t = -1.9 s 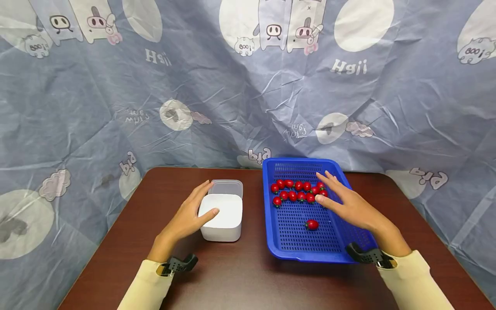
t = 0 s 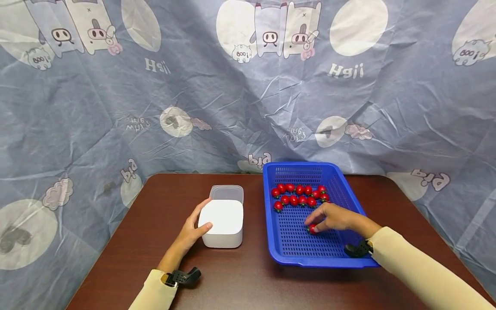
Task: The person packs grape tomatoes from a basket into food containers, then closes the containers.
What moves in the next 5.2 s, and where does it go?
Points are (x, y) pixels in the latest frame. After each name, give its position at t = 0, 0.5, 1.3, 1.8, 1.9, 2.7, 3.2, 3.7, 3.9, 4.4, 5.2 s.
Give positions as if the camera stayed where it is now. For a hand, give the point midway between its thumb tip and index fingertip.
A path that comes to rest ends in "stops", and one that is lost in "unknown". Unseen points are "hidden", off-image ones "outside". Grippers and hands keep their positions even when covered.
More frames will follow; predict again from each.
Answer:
red grape tomato: (312, 229) (312, 229) (312, 226) (307, 218) (305, 216) (277, 197) (252, 197) (235, 199) (232, 200) (231, 201) (210, 218)
right hand: (316, 228) (316, 230) (315, 226) (311, 219) (309, 217) (283, 198) (263, 197) (247, 200) (242, 202) stops

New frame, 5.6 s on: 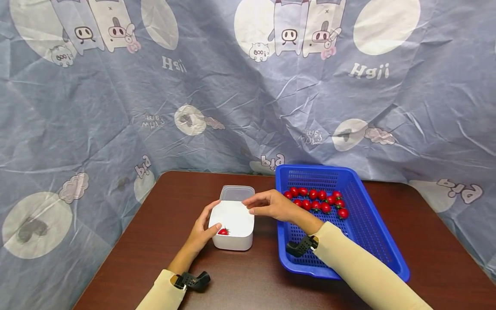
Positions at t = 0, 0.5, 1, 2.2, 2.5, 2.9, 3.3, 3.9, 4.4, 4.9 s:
right hand: (253, 208) (252, 206) (255, 199) (288, 189) (292, 190) (294, 196) (296, 203) (294, 210) stops

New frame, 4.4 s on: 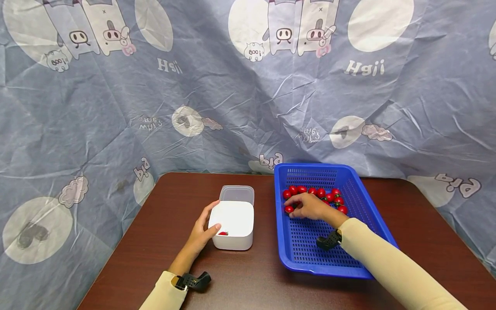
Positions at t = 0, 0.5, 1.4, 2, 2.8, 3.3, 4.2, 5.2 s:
red grape tomato: (289, 209) (289, 210) (289, 205) (290, 197) (285, 187) (278, 186) (255, 197) (248, 209)
right hand: (293, 211) (293, 212) (294, 208) (294, 199) (288, 189) (282, 188) (260, 199) (251, 212)

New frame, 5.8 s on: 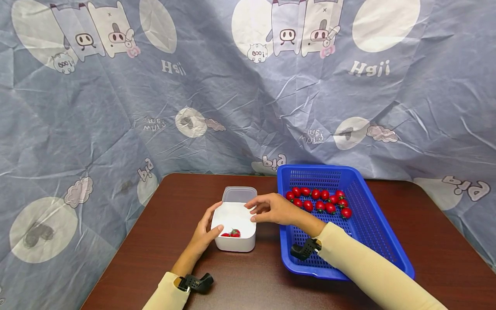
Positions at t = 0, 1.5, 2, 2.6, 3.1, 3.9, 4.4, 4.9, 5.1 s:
right hand: (254, 214) (268, 201) (283, 195) (297, 193) (307, 192) (311, 198) (312, 202) (312, 206) (312, 206)

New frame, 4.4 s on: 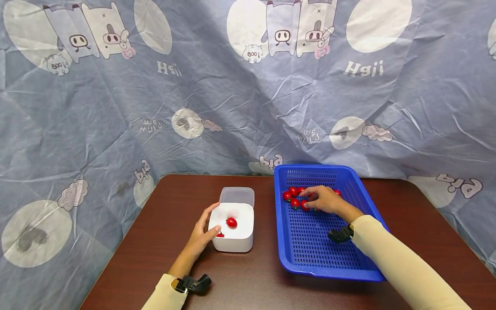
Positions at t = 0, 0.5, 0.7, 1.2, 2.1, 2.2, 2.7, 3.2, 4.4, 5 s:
red grape tomato: (305, 206) (305, 206) (305, 206) (305, 205) (304, 199) (304, 198) (301, 193) (292, 187) (268, 190) (256, 197)
right hand: (308, 201) (308, 205) (309, 206) (309, 206) (309, 200) (308, 199) (305, 193) (296, 188) (273, 191) (260, 198)

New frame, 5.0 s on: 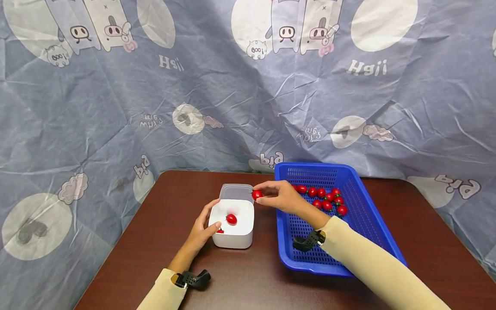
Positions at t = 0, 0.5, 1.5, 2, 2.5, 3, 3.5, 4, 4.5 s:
red grape tomato: (257, 195) (251, 203) (247, 214) hidden hidden hidden hidden hidden hidden
right hand: (261, 195) (255, 204) (251, 214) (252, 214) (253, 211) (255, 205) (267, 198) (280, 193) (290, 188)

